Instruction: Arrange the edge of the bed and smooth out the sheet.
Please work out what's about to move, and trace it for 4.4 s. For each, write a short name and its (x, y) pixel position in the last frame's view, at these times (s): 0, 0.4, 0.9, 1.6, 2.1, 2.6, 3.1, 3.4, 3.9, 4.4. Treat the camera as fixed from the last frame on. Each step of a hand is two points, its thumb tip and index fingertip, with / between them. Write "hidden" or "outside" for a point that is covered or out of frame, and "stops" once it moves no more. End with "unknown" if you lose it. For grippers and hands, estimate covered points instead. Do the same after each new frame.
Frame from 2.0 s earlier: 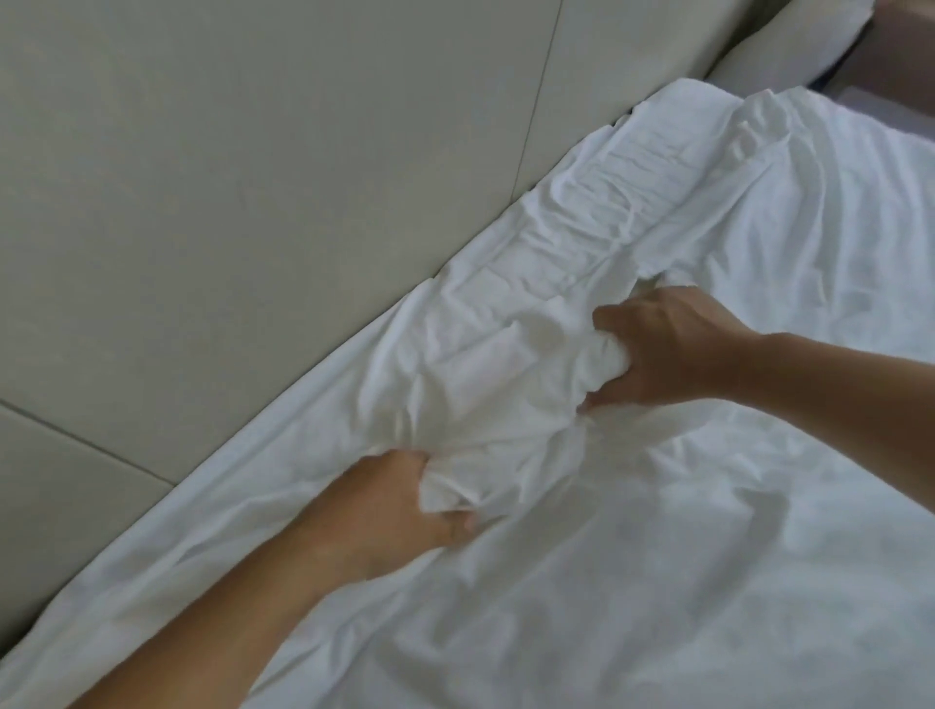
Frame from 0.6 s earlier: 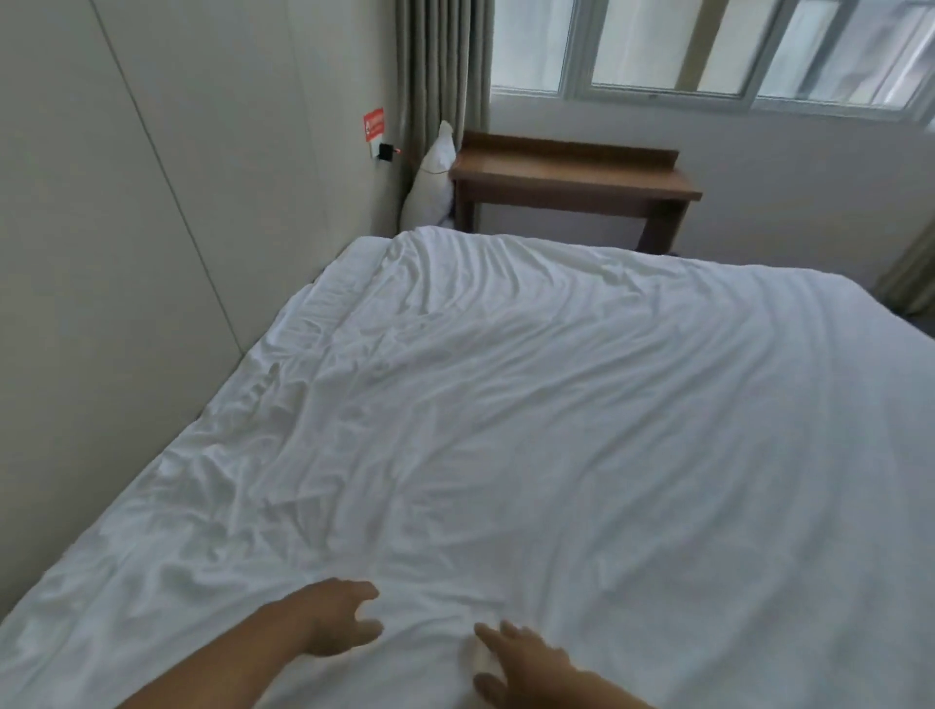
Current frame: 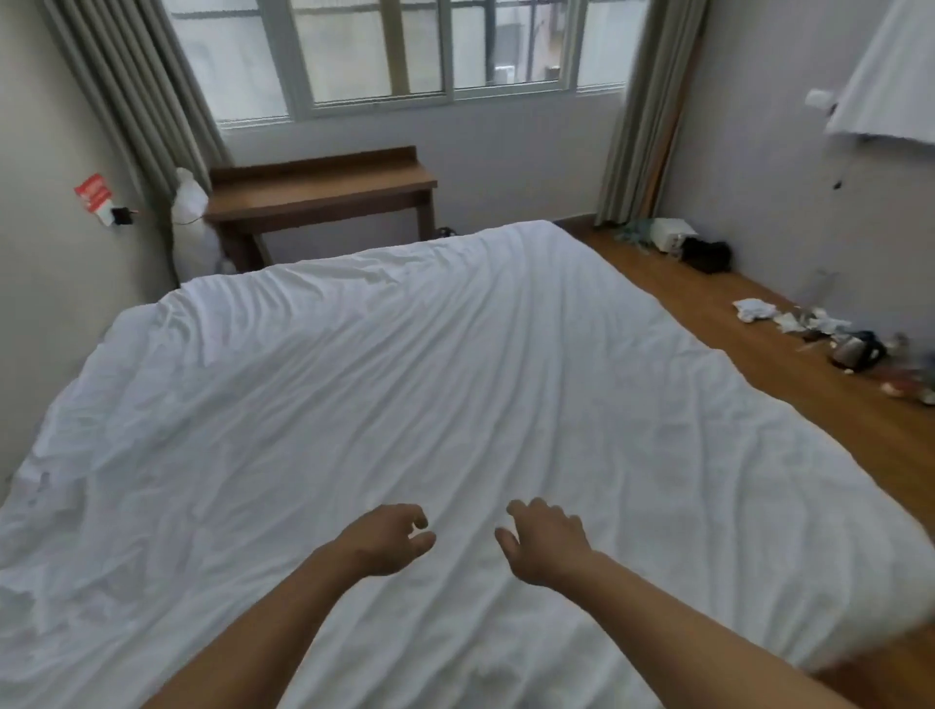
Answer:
left hand: (436, 534)/(426, 525) (700, 508)/(683, 507) outside/(904, 431) (895, 372)/(881, 382) (850, 246)/(844, 255) (704, 185)/(699, 193) (600, 157)/(596, 165) (571, 154)/(570, 161) (506, 168)/(505, 175) (443, 172)/(444, 179)
right hand: (500, 529)/(514, 510) (727, 525)/(736, 527) outside outside (857, 229)/(850, 235) (712, 170)/(709, 176) (600, 154)/(596, 158) (564, 151)/(566, 151) (498, 157)/(498, 161) (436, 170)/(437, 169)

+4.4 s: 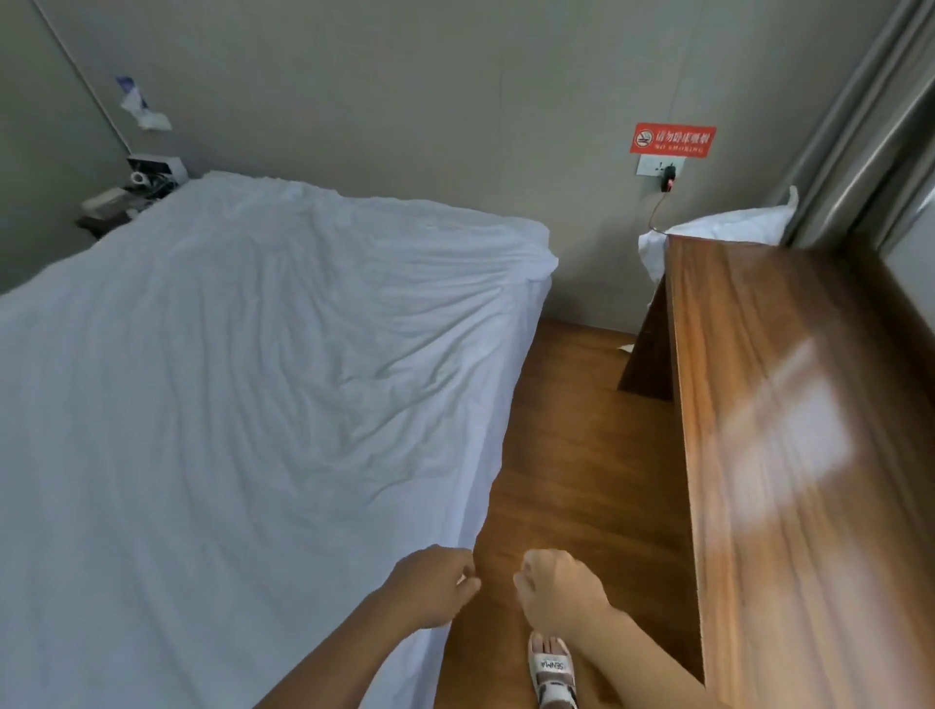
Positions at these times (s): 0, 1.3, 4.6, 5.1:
white bed sheet: (234, 409) (234, 409) hidden (323, 229)
left hand: (481, 580)/(474, 581) (486, 236)/(488, 244) unknown
right hand: (518, 572)/(531, 587) (500, 217)/(506, 221) unknown

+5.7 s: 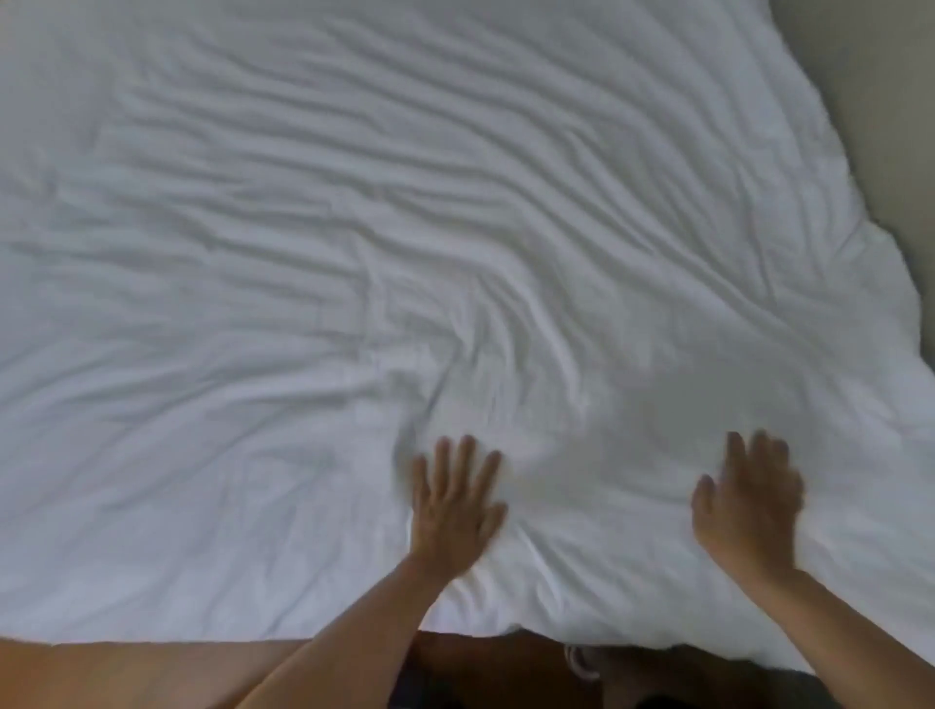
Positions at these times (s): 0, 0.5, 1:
white bed sheet: (438, 278) (236, 317) (165, 281)
left hand: (502, 508)/(492, 457) (217, 603)/(230, 587) (105, 584)/(70, 538)
right hand: (715, 502)/(740, 459) (396, 605)/(428, 576) (168, 629)/(167, 565)

